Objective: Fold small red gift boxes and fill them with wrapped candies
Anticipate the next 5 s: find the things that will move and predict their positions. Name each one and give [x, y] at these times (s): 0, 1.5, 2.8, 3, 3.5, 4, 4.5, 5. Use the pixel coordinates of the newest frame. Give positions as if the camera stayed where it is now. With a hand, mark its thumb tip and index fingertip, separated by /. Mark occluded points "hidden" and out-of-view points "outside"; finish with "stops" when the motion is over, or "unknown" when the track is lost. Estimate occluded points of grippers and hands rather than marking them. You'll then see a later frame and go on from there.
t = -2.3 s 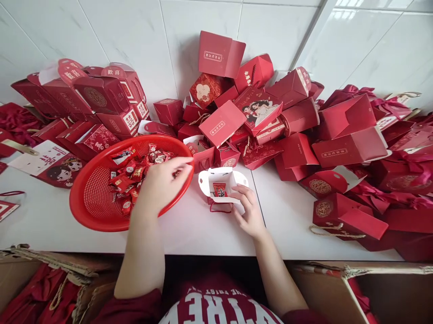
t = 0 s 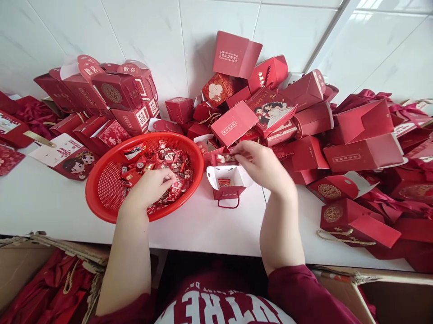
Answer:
dark red gift box with gold emblem and cord handle: [228, 184] [235, 184] [235, 179] [234, 180] [236, 187] [241, 190] [241, 187] [239, 187]
red and white wrapped candy: hidden [240, 146] [242, 148] [241, 148] [243, 155] [255, 183] [270, 179] [243, 182]
left hand: [175, 181]/[175, 183] [241, 196]/[239, 165] [220, 179]/[224, 174] [219, 179]/[225, 165] [228, 168]/[224, 176] [231, 169]/[226, 178] [230, 169]/[225, 177] [228, 169]/[221, 179]
right hand: [239, 156]/[231, 156] [246, 154]/[252, 157] [249, 155]/[258, 158] [247, 155]/[256, 158] [249, 161]/[250, 164] [259, 192]/[261, 196] [267, 192]/[263, 187] [255, 174]/[249, 169]

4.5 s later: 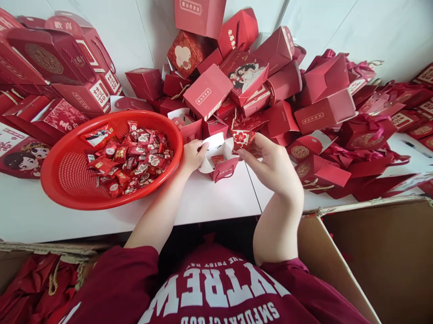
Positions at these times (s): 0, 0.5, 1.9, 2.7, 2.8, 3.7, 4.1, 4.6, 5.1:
red and white wrapped candy: [242, 139] [220, 152] hidden hidden hidden hidden hidden hidden hidden
left hand: [208, 144]/[205, 153] [206, 144]/[200, 156] [212, 155]/[216, 150] [211, 156]/[216, 153] [212, 155]/[214, 152] [212, 151]/[213, 149] [220, 153]/[220, 156] [215, 155]/[224, 155] [219, 160]/[223, 147]
right hand: [241, 151]/[238, 149] [231, 142]/[225, 139] [222, 162]/[221, 151] [224, 160]/[230, 146] [223, 159]/[228, 146] [225, 159]/[225, 153] [226, 159]/[224, 161] [225, 159]/[223, 162] [228, 158]/[229, 151]

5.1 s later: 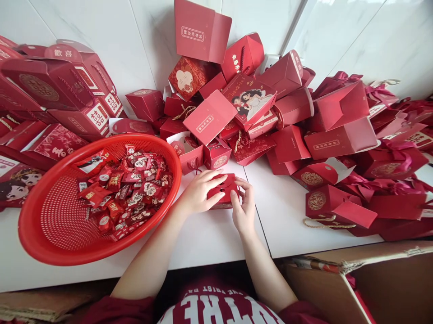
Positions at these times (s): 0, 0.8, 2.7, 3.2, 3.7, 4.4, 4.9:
dark red gift box with gold emblem and cord handle: [222, 191] [231, 194] outside [159, 222] [226, 183] [227, 181] [223, 182]
red and white gift box with cartoon couple: [16, 181] [16, 181] [16, 181] [16, 181] [16, 181] outside outside
left hand: [224, 193]/[229, 177] [239, 210]/[237, 186] outside [154, 229]/[168, 173] [62, 129]/[61, 131] [41, 153]/[27, 149] outside
right hand: [234, 191]/[235, 182] [254, 201]/[259, 194] [158, 234]/[148, 220] [190, 269]/[182, 178] [222, 200]/[220, 191] [224, 195]/[226, 182] [218, 198]/[224, 181]

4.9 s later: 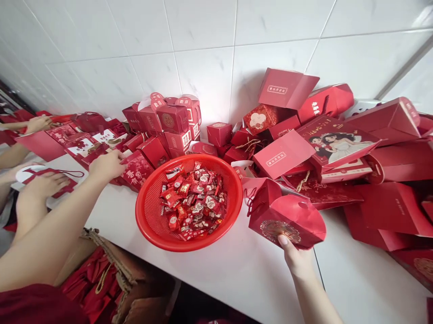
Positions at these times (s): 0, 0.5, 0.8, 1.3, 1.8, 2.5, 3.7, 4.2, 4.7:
dark red gift box with gold emblem and cord handle: [286, 217] [287, 214] [286, 214] [243, 206] [200, 167] [169, 147] hidden [167, 155] [170, 155]
red and white gift box with cartoon couple: [103, 165] [113, 161] [118, 159] stops
left hand: [130, 166]/[122, 157] [154, 147]/[139, 145] [154, 157]/[139, 148] [193, 175]/[204, 143] [197, 170]/[203, 132] [175, 151]/[168, 135] unknown
right hand: [277, 233]/[285, 217] [280, 229]/[289, 214] [278, 227]/[284, 215] [243, 233]/[257, 195] [239, 225]/[254, 188] [259, 219]/[255, 210] [253, 222]/[246, 220] stops

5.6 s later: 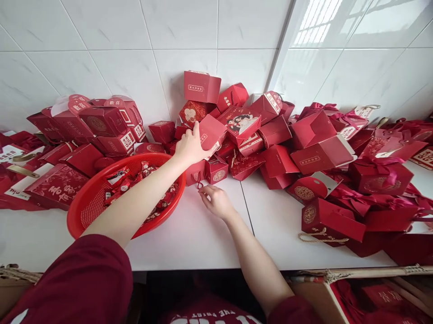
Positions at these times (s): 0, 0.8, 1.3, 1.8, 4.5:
pinkish red double-happiness gift box: [210, 133] [211, 199] hidden hidden hidden
red gift box with wedding couple portrait: [241, 124] [224, 167] [229, 147] [207, 141] [207, 141]
left hand: [215, 151]/[196, 122] [202, 215]/[189, 182] unknown
right hand: [203, 195]/[199, 195] [241, 170]/[230, 172] [236, 162]/[251, 149] [228, 162]/[232, 151] [157, 191]/[151, 187]

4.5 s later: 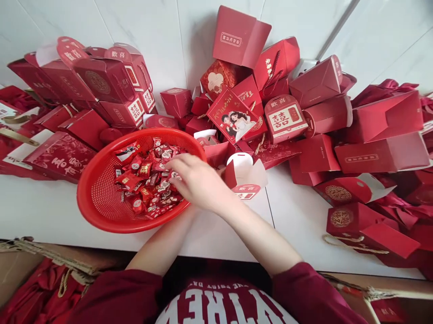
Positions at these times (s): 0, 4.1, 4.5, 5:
small red wrapped candy: [167, 168] [246, 146] hidden hidden
right hand: [177, 175]/[169, 169] [244, 152]/[236, 139] [218, 200]/[212, 202] [164, 241]/[165, 254]

